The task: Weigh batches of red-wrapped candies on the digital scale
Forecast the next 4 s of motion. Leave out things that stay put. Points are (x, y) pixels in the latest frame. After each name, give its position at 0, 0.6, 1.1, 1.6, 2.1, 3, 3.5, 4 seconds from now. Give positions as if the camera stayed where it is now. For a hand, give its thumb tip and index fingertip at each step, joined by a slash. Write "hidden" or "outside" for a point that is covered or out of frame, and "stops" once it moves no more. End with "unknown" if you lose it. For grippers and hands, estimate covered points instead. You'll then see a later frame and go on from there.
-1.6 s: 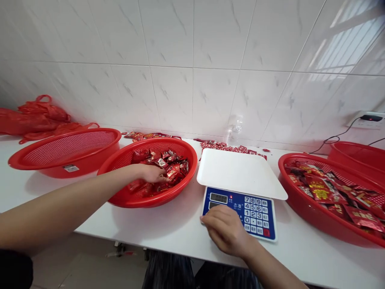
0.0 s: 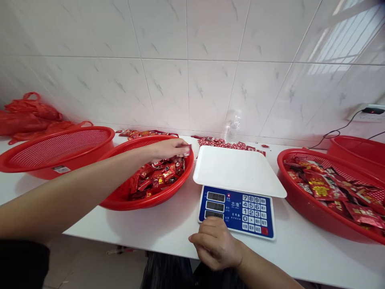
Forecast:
red candy with white label: (186, 153) (227, 176) stops
small bunch of red-wrapped candies: hidden hidden hidden (201, 157) (211, 157) (219, 163) stops
red candy with white label: hidden hidden hidden hidden hidden (210, 141) (209, 173) (209, 173)
left hand: (191, 152)/(189, 154) (173, 169)/(177, 155) (179, 154)/(181, 153) (213, 154)/(217, 149) (218, 147)/(220, 145) (212, 149)/(217, 135) (191, 149)/(190, 141) (178, 181)/(180, 164)
right hand: (200, 245)/(190, 243) (198, 245)/(189, 244) (198, 243)/(189, 241) (198, 239)/(191, 237) (199, 238)/(192, 235) (198, 238)/(192, 234) (201, 240)/(193, 237) (200, 243)/(189, 241)

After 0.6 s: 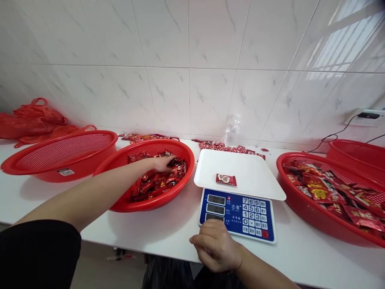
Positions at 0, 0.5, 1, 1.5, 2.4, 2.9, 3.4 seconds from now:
small bunch of red-wrapped candies: hidden hidden (202, 160) (212, 160) (219, 166) stops
red candy with white label: hidden hidden hidden hidden (210, 144) (210, 176) (210, 176)
left hand: (175, 172)/(178, 158) (180, 157)/(182, 156) (213, 157)/(217, 152) (218, 150)/(220, 148) (213, 153)/(217, 139) (192, 152)/(191, 145) (180, 184)/(181, 167)
right hand: (199, 247)/(191, 245) (199, 245)/(190, 243) (199, 241)/(192, 239) (200, 240)/(193, 237) (199, 240)/(193, 237) (202, 242)/(194, 239) (201, 245)/(190, 243)

